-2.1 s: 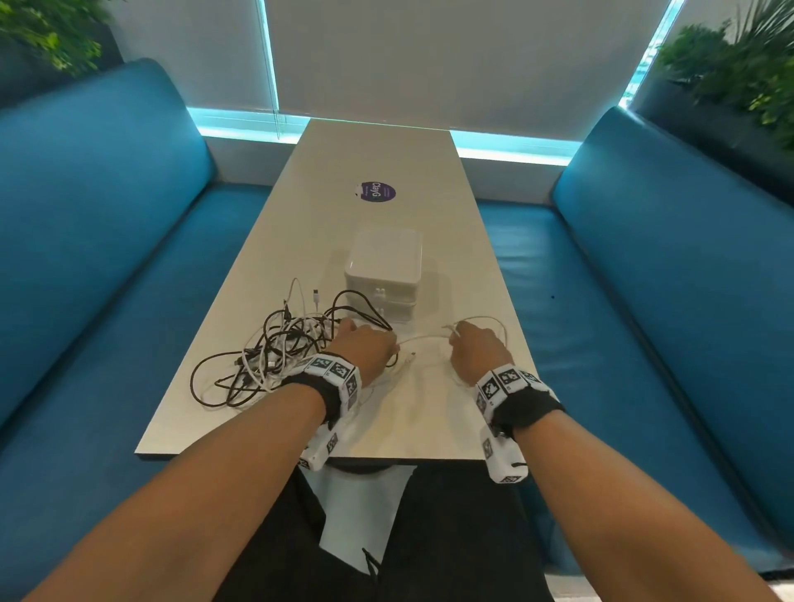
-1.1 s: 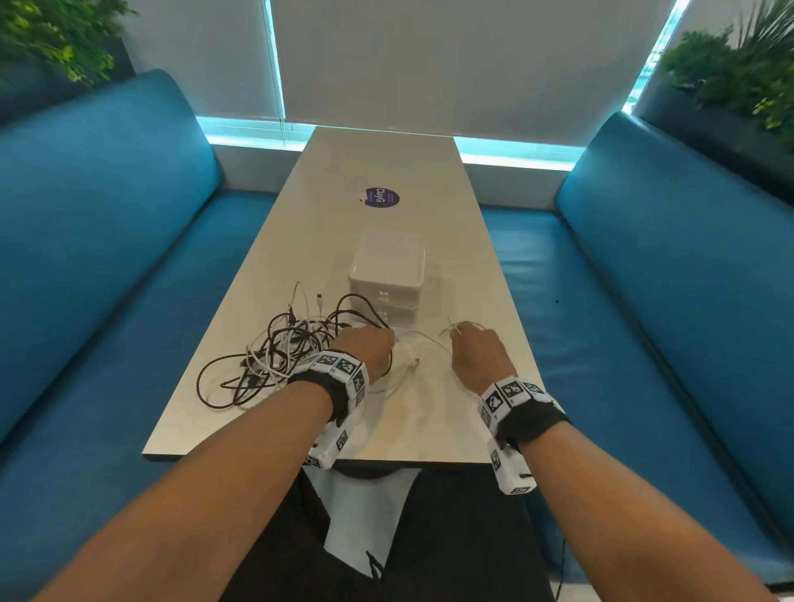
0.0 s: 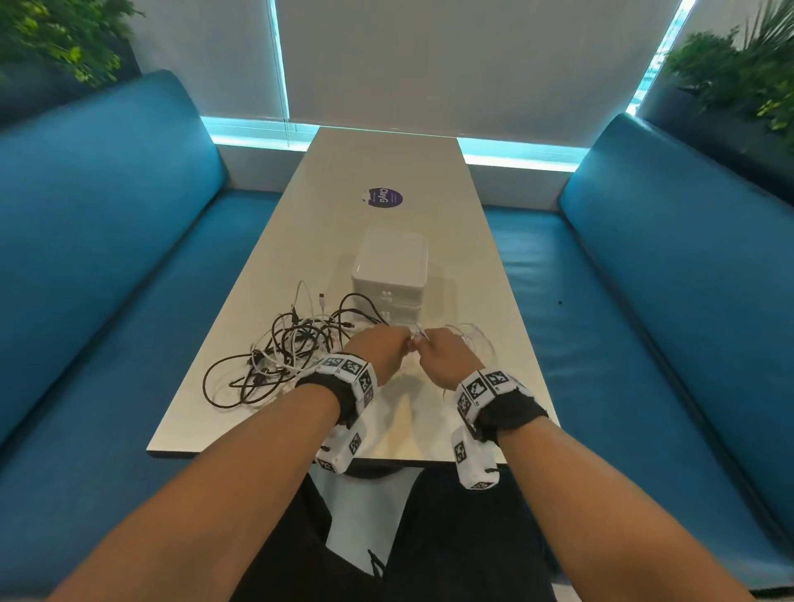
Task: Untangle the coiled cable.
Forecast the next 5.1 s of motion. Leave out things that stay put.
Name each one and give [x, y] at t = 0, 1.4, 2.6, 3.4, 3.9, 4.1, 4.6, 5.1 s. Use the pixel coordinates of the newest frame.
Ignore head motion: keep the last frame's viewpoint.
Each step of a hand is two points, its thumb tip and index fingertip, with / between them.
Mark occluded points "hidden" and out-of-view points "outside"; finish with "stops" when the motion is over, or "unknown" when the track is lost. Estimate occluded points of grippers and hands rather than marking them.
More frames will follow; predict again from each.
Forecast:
white cables: [457, 335] [482, 348] [486, 345] [480, 344] [481, 335] [468, 332] [469, 336] [460, 337]
left hand: [407, 340]/[403, 349] [403, 355]/[400, 365] [400, 359]/[398, 351] [414, 362]/[412, 370] [388, 360]/[393, 369] [396, 359]/[397, 368] [381, 345]/[388, 351] [382, 346]/[399, 343]
right hand: [418, 336]/[414, 349] [420, 335]/[421, 349] [437, 347]/[433, 364] [429, 340]/[421, 355] [439, 334]/[443, 350] [411, 320]/[412, 345] [438, 351]/[437, 349] [415, 339]/[418, 342]

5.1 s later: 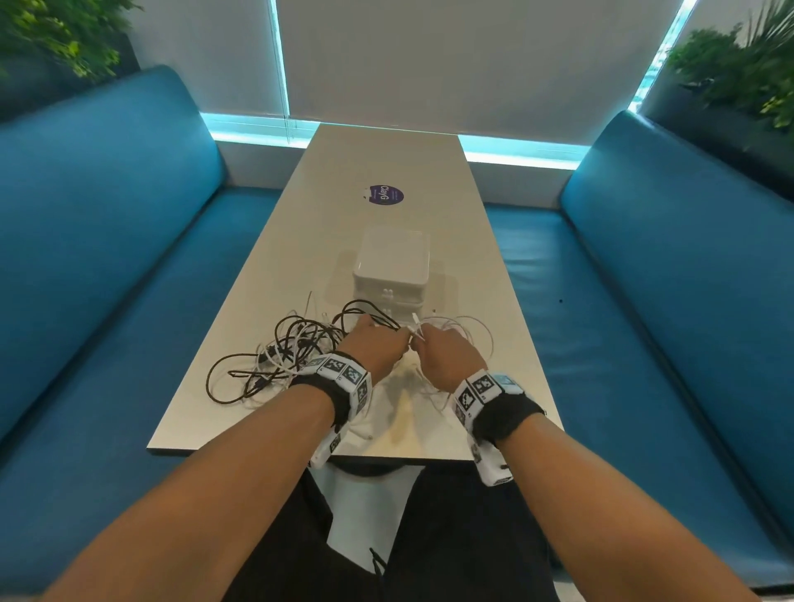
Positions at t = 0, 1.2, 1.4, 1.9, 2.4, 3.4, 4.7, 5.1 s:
white cables: [462, 335] [514, 344] [494, 340] [527, 352] [510, 349] [512, 357] stops
tangled black and white cables: [293, 349] [293, 349] [293, 349] [303, 339] [305, 345] stops
left hand: [384, 344]/[400, 341] [377, 352]/[391, 356] [394, 358]/[400, 362] [371, 346]/[379, 345] [379, 350]/[385, 349] [406, 341]/[403, 347] [404, 337]/[401, 346] [403, 334]/[407, 352]
right hand: [417, 337]/[420, 340] [455, 340]/[460, 343] [426, 337]/[430, 349] [456, 348]/[458, 352] [438, 350]/[437, 349] [417, 335]/[416, 343] [419, 335]/[411, 352] [412, 323]/[412, 345]

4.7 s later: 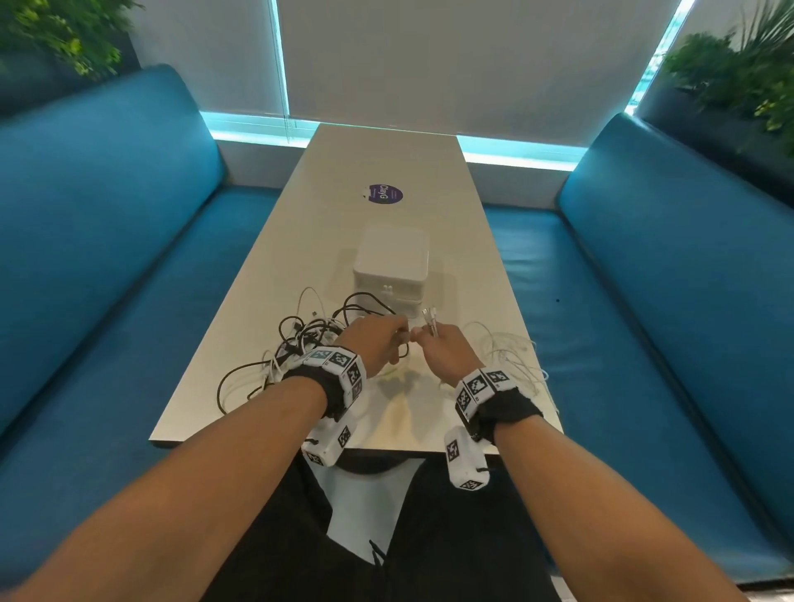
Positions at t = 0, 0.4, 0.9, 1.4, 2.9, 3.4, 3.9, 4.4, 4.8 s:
white cables: [504, 355] [505, 353] [504, 355] [497, 352] [497, 345] [535, 351] [502, 350] [510, 351] [517, 350]
tangled black and white cables: [310, 338] [313, 338] [313, 344] [320, 343] [327, 334] [327, 333] [328, 336] [336, 333] [338, 332]
left hand: [404, 332]/[400, 341] [403, 329]/[407, 346] [399, 351]/[400, 360] [396, 361]/[392, 369] [380, 353]/[388, 366] [368, 356]/[377, 363] [371, 357]/[381, 369] [381, 357]/[385, 366] [373, 355]/[379, 363]
right hand: [418, 330]/[410, 347] [412, 318]/[412, 340] [420, 335]/[415, 349] [408, 328]/[403, 348] [407, 350]/[406, 358] [470, 348]/[467, 350] [414, 355]/[410, 362] [414, 346]/[416, 353] [446, 349]/[443, 354]

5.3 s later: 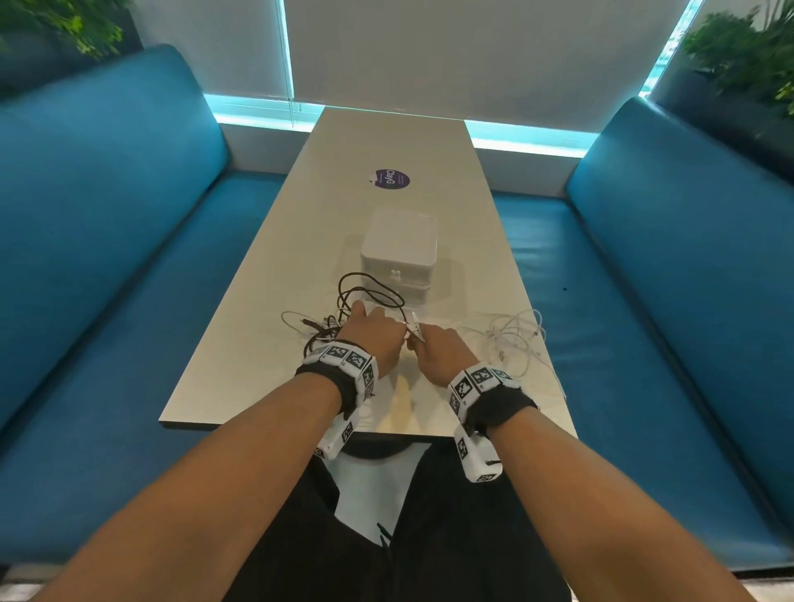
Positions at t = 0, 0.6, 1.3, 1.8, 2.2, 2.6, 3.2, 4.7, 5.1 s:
white cables: [511, 338] [530, 335] [532, 335] [513, 334] [523, 334] [525, 333] [526, 330] [538, 333] [529, 330]
tangled black and white cables: [345, 315] [343, 315] [333, 319] [331, 314] [348, 331] [364, 347] [354, 346] [331, 335] [332, 335]
left hand: [388, 339]/[394, 349] [410, 349]/[389, 349] [412, 347]/[396, 337] [396, 339]/[391, 342] [418, 343]/[391, 344] [394, 336]/[395, 327] [404, 346]/[381, 317] [411, 323]/[417, 323] [421, 328]/[415, 330]
right hand: [414, 338]/[414, 348] [445, 340]/[440, 350] [454, 338]/[448, 347] [421, 334]/[423, 348] [441, 329]/[442, 340] [446, 323]/[449, 329] [445, 315]/[448, 322] [460, 316]/[463, 324] [437, 327]/[442, 336]

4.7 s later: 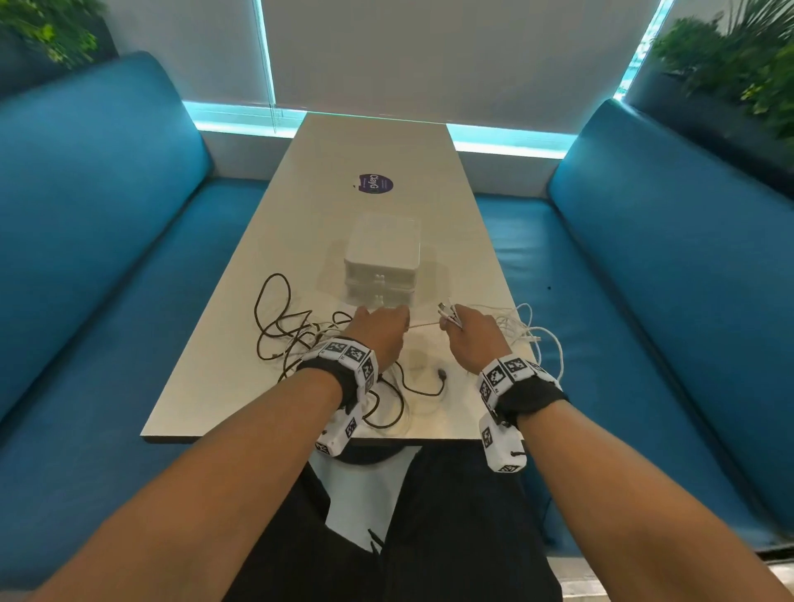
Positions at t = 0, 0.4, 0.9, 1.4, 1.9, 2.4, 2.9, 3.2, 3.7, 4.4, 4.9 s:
white cables: [521, 333] [512, 329] [566, 370] [543, 358] [539, 365] [536, 359] [528, 339] [520, 342] [505, 345] [530, 344] [507, 346]
tangled black and white cables: [316, 341] [317, 342] [318, 343] [322, 342] [321, 345] [321, 345] [311, 342] [312, 341] [307, 337] stops
left hand: [396, 327]/[402, 326] [406, 332]/[400, 333] [429, 375]/[404, 360] [417, 356]/[422, 360] [420, 345]/[422, 339] [404, 354]/[414, 361] [386, 342]/[385, 346] [397, 347]/[387, 347] [393, 332]/[388, 330] [373, 341]/[369, 347] [393, 340]/[396, 345]
right hand: [445, 319]/[448, 326] [422, 330]/[427, 339] [496, 341]/[495, 345] [474, 340]/[462, 346] [438, 325]/[435, 339] [430, 304]/[423, 328] [443, 332]/[448, 338] [427, 320]/[420, 325] [405, 322]/[401, 327] [459, 324]/[465, 330] [411, 329]/[418, 347]

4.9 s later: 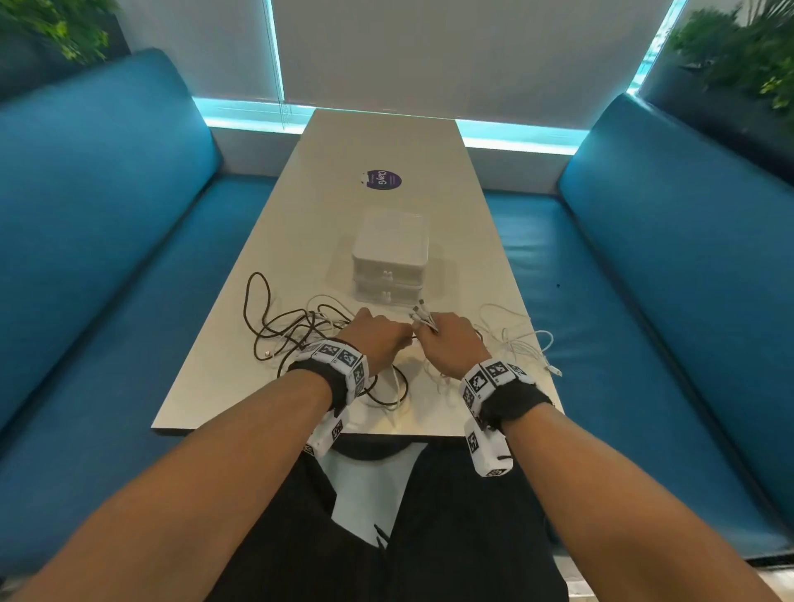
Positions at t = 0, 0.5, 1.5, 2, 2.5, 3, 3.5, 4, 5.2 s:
white cables: [516, 344] [538, 349] [524, 352] [551, 351] [534, 361] [546, 353] [539, 352] [545, 351] [530, 353]
tangled black and white cables: [310, 335] [311, 336] [319, 338] [349, 340] [355, 342] [363, 343] [376, 345] [376, 346] [386, 354]
left hand: [400, 336]/[404, 341] [386, 340]/[383, 349] [394, 333]/[397, 345] [377, 327]/[383, 334] [386, 338]/[391, 342] [370, 335]/[383, 341] [382, 327]/[386, 337] [383, 341]/[385, 339] [381, 337]/[388, 328]
right hand: [419, 326]/[426, 343] [460, 324]/[466, 327] [416, 329]/[419, 343] [454, 328]/[458, 327] [418, 335]/[412, 349] [455, 325]/[456, 327] [433, 328]/[433, 337] [455, 329]/[455, 335] [428, 326]/[436, 327]

